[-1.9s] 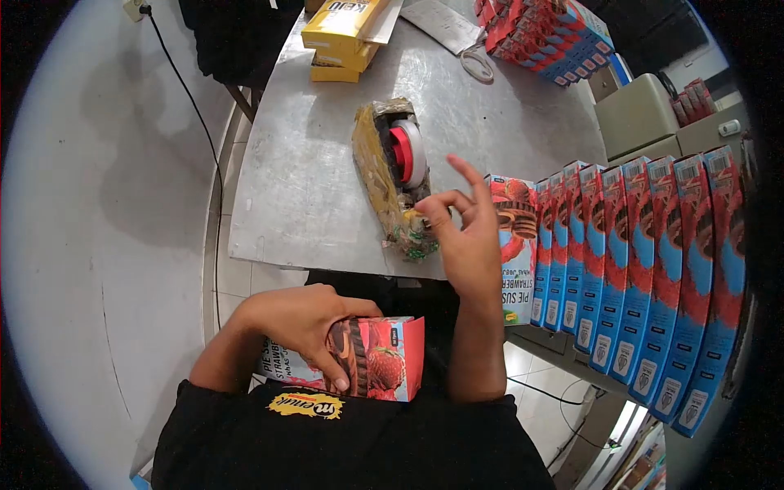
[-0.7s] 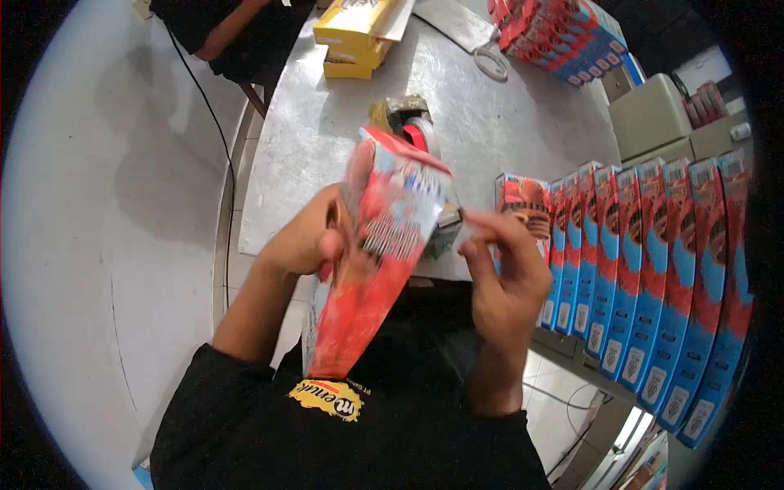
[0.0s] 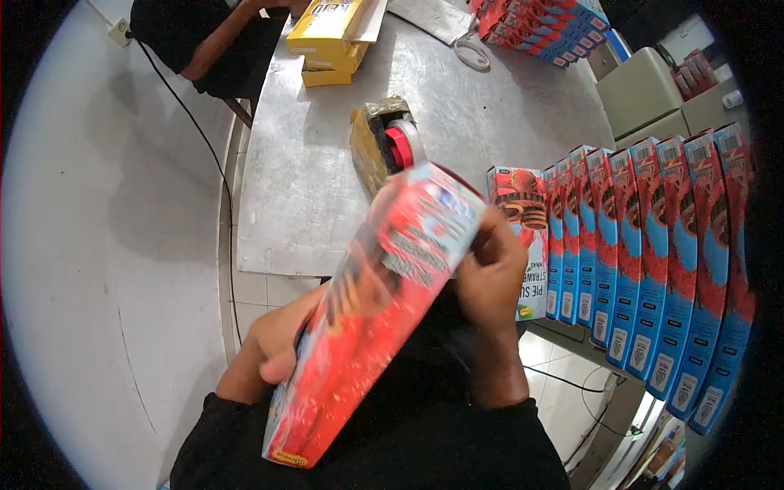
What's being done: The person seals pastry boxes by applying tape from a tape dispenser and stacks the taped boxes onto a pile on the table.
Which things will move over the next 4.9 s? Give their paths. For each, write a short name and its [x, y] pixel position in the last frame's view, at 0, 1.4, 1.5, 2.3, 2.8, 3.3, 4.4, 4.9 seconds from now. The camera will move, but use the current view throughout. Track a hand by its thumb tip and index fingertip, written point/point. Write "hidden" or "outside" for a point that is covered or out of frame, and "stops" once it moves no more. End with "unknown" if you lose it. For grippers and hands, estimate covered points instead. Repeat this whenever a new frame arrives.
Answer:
red and blue strawberry pie box: [371, 312] [435, 275] [455, 311] [530, 253] stops
red and blue strawberry pie box: hidden hidden hidden [616, 2] outside [575, 35] [343, 383] [345, 355]
left hand: [264, 352]/[371, 283] [386, 262]/[416, 241] [430, 291]/[428, 272] [551, 261]/[536, 153] outside outside [321, 416]/[366, 348] [329, 392]/[363, 320]
right hand: [425, 245]/[443, 233] [437, 389]/[456, 361] [452, 423]/[453, 405] [464, 332]/[470, 338] [473, 325]/[483, 317] [452, 350]/[450, 340] [403, 216]/[414, 212] [430, 255]/[438, 256]

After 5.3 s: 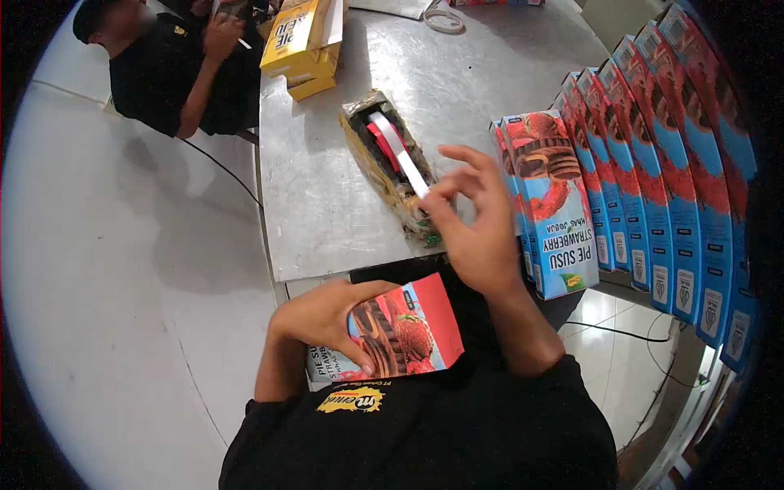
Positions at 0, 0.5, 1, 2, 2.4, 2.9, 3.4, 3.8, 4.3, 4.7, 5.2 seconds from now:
red and blue strawberry pie box: [386, 333] [382, 361] [376, 260] [414, 251] [541, 214] [565, 199] stops
red and blue strawberry pie box: outside outside outside outside outside outside outside [377, 75] [324, 246] [341, 258] [352, 294]
left hand: [372, 373]/[401, 296] [344, 386]/[404, 325] [333, 254]/[377, 227] [350, 265]/[406, 219] [551, 257]/[483, 162] [530, 14]/outside outside [207, 74]/[201, 43] [341, 249]/[323, 197] [365, 274]/[341, 220] [348, 330]/[351, 250]
right hand: [420, 205]/[436, 158] [425, 350]/[383, 277] [393, 312]/[404, 289] [428, 388]/[432, 355] [491, 307]/[488, 281] [472, 298]/[458, 270] [434, 328]/[422, 308] [506, 241]/[412, 256] [361, 284]/[371, 218] [428, 212]/[435, 209] [436, 233]/[460, 182]

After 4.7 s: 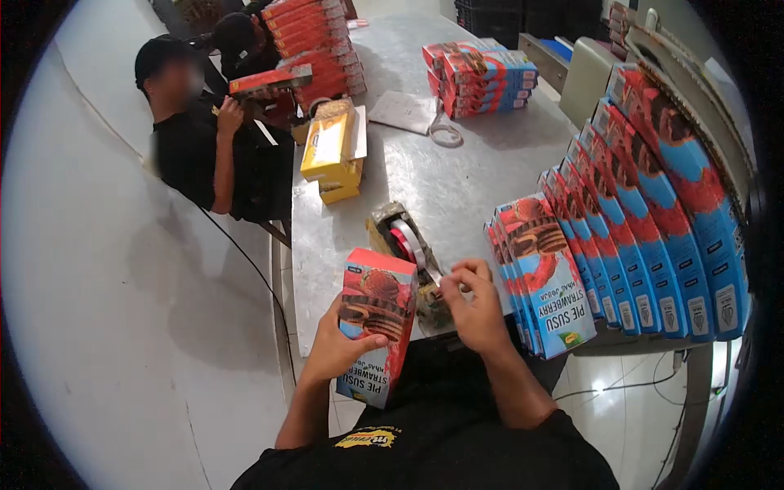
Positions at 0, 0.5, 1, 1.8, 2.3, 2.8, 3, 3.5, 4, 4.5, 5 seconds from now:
red and blue strawberry pie box: [374, 326] [381, 351] [384, 376] [392, 393] [401, 317] [368, 323] [367, 284] [399, 295] [561, 274] stops
red and blue strawberry pie box: [490, 61] [490, 61] [490, 61] [490, 61] [490, 61] [490, 61] [490, 61] [490, 61] [490, 61] [497, 62] [469, 58]
left hand: [388, 343]/[368, 302] [374, 386]/[376, 326] [360, 409]/[385, 352] [364, 422]/[407, 372] [399, 343]/[386, 308] [362, 312]/[381, 300] [333, 281]/[364, 274] [366, 291]/[398, 282] [550, 313]/[514, 253] [486, 82]/[476, 55] [422, 62]/[430, 49]
right hand: [436, 294]/[442, 293] [443, 310]/[460, 271] [454, 313]/[467, 285] [436, 391]/[419, 344] [410, 380]/[409, 365] [423, 293]/[434, 288] [446, 302]/[454, 303] [423, 387]/[436, 356] [428, 397]/[423, 375] [441, 370]/[433, 338] [448, 352]/[444, 321]

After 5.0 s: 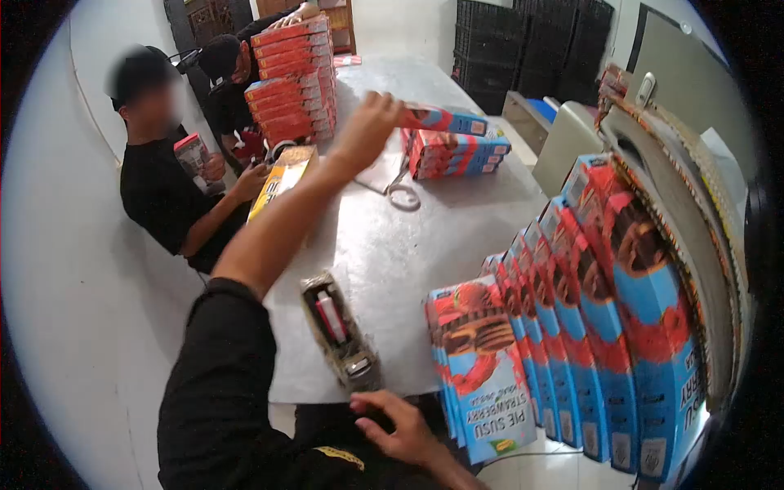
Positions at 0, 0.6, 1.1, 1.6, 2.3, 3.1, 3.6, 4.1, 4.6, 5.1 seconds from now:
red and blue strawberry pie box: [439, 119] [275, 372] [281, 447] [283, 446] [292, 415] [265, 359] [303, 377] [476, 381] [492, 376] [492, 376]
red and blue strawberry pie box: [463, 141] [463, 141] [463, 141] [463, 141] [463, 141] [463, 141] [463, 141] [463, 141] [468, 135] [450, 132]
yellowish tape dispenser with red spool: [339, 333] [339, 333] [325, 327] [333, 334] stops
left hand: [382, 123]/[393, 108] [225, 348]/[204, 303] [282, 474]/[299, 417] [279, 471]/[297, 424] [259, 454]/[311, 410] [244, 358]/[269, 348] [269, 361]/[310, 351] [464, 412]/[441, 347] [450, 168]/[435, 145] [414, 132]/[417, 123]
right hand: [357, 426]/[356, 397] [297, 419]/[312, 384] [311, 376]/[338, 355] [329, 372]/[350, 344] [303, 425]/[315, 375] [337, 383]/[346, 379] [317, 459]/[328, 437] [356, 442]/[356, 422] [386, 446]/[379, 422] [363, 409]/[365, 401]

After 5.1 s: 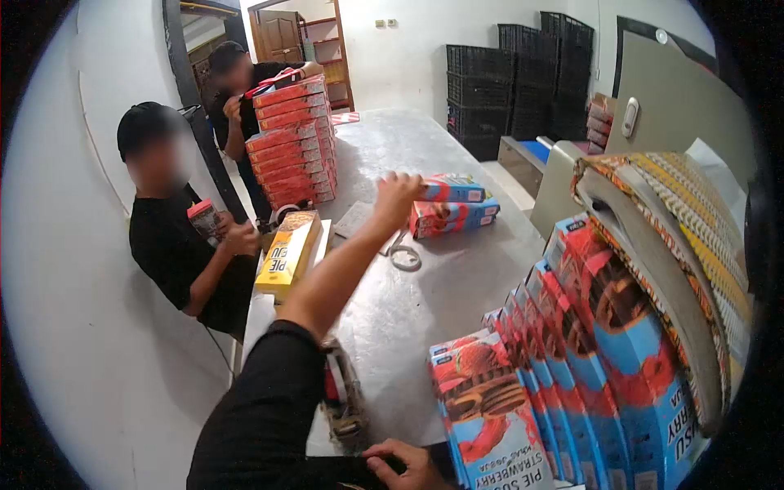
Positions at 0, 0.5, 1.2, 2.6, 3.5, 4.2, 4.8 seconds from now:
red and blue strawberry pie box: [446, 189] [292, 450] [274, 443] [286, 453] [258, 424] [252, 468] [499, 421]
left hand: [410, 194]/[413, 185] [257, 400]/[253, 396] [280, 470]/[272, 431] [276, 470]/[301, 457] [245, 407]/[266, 399] [223, 456]/[261, 442] [441, 422]/[441, 374]
right hand: [369, 461]/[371, 454] [346, 464]/[320, 429] [355, 444]/[363, 443] [348, 423]/[363, 418] [365, 469]/[375, 475] outside outside

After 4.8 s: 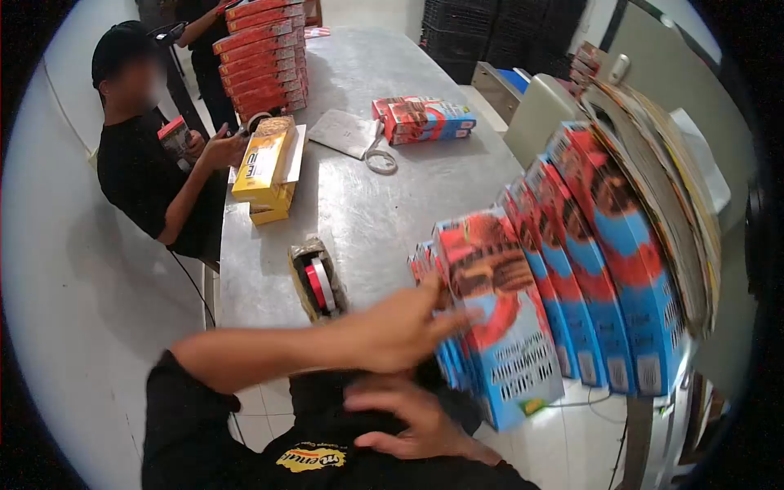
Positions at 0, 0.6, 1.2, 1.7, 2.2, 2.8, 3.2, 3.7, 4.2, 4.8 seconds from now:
red and blue strawberry pie box: [431, 114] [406, 103] [266, 382] [254, 375] [289, 423] [298, 388] [267, 322] [397, 341] [486, 275] [486, 275]
red and blue strawberry pie box: [431, 131] [431, 131] [431, 131] [431, 131] [431, 131] [431, 131] [431, 131] [431, 131] [431, 131] [354, 116]
left hand: [444, 312]/[436, 265] [360, 106]/[368, 97] [239, 354]/[222, 330] [268, 404]/[248, 360] [272, 440]/[291, 390] [261, 390]/[294, 362] [243, 318]/[267, 307] [361, 380]/[350, 319] [415, 206]/[388, 214] [304, 142]/[329, 93]
right hand: [355, 452]/[352, 410] [363, 358]/[345, 337] [283, 395]/[285, 370] [344, 348]/[355, 340] [351, 372]/[356, 332] [303, 409]/[317, 398] [349, 369]/[356, 366] [347, 452]/[347, 421] [458, 386]/[459, 354] [373, 361]/[353, 334]

